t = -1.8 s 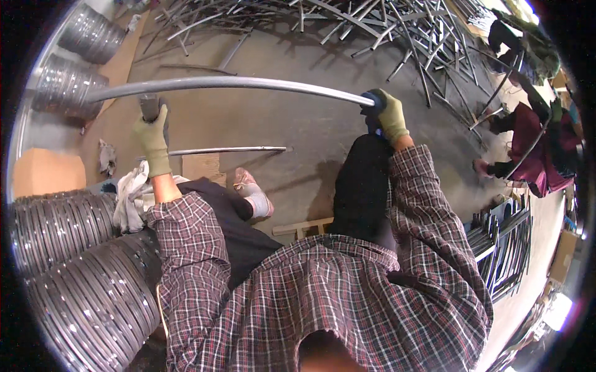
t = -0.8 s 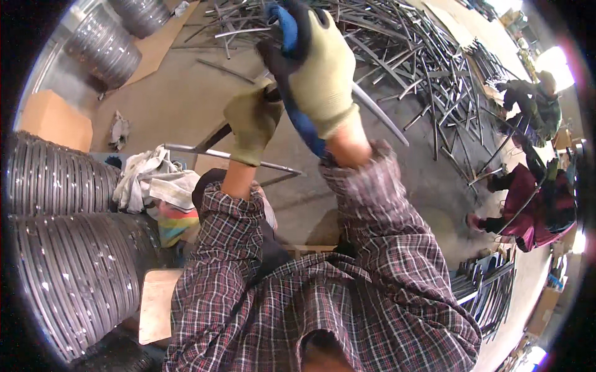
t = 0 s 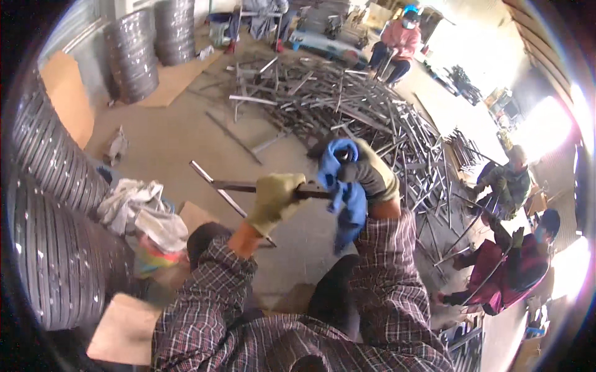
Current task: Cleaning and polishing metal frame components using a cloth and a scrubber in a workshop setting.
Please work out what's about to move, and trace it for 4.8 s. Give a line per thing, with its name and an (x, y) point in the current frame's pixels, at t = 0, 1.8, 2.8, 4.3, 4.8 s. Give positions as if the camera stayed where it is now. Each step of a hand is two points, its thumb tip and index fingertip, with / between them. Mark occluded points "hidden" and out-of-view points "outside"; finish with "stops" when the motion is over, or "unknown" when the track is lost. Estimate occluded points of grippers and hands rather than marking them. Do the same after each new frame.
H-shaped metal frame with curved tubes and flat crossbar: (277, 191) (294, 161) (289, 160) (310, 209) (284, 208)
blue cloth: (343, 191) (377, 244) (334, 249) (321, 292) (313, 286)
left hand: (310, 194)/(299, 188) (293, 179)/(288, 180) (315, 186)/(326, 193) (323, 258)/(325, 246) (319, 250)/(318, 244)
right hand: (343, 181)/(319, 158) (397, 235)/(394, 235) (370, 226)/(361, 215) (361, 274)/(335, 258) (328, 278)/(323, 267)

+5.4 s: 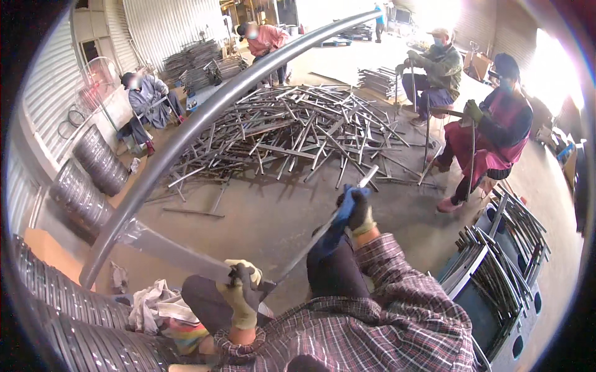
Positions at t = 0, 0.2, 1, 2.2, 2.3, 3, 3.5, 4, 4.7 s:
H-shaped metal frame with curved tubes and flat crossbar: (196, 262) (193, 256) (177, 273) (168, 278) (163, 274) (199, 255) (196, 215) (227, 214) (211, 227)
blue cloth: (339, 219) (337, 220) (334, 244) (378, 210) (380, 214) (401, 204) (292, 257) (310, 282) (306, 259)
left hand: (240, 265)/(242, 267) (233, 266)/(235, 262) (214, 281)/(220, 288) (164, 278)/(179, 290) (167, 276)/(183, 289) (192, 256)/(209, 267) (211, 210)/(230, 211) (181, 199)/(203, 207) (174, 220)/(193, 224)
right hand: (352, 191)/(345, 190) (343, 208)/(333, 207) (356, 212)/(344, 211) (384, 172)/(383, 167) (381, 175)/(379, 173) (428, 172)/(413, 160) (299, 231)/(293, 228) (305, 265)/(295, 269) (298, 235)/(296, 238)

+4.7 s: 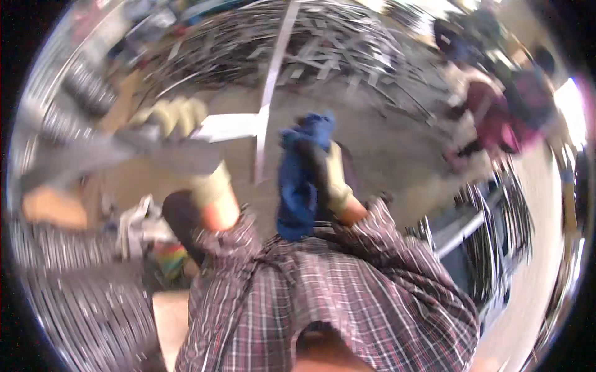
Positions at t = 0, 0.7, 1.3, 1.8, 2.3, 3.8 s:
H-shaped metal frame with curved tubes and flat crossbar: (182, 133) (256, 127) (283, 61) (359, 18) (386, 31) (433, 214)
blue cloth: (300, 177) (391, 181) (410, 169) (502, 138) (462, 202) (432, 313)
left hand: (136, 128)/(158, 130) (269, 128)/(284, 148) (251, 40)/(268, 56) (255, 44)/(250, 29) (291, 12)/outside (261, 100)/(270, 98)
right hand: (293, 147)/(290, 150) (363, 177)/(379, 157) (403, 180)/(427, 150) (497, 133)/(524, 116) (445, 198)/(445, 175) (451, 326)/(446, 325)

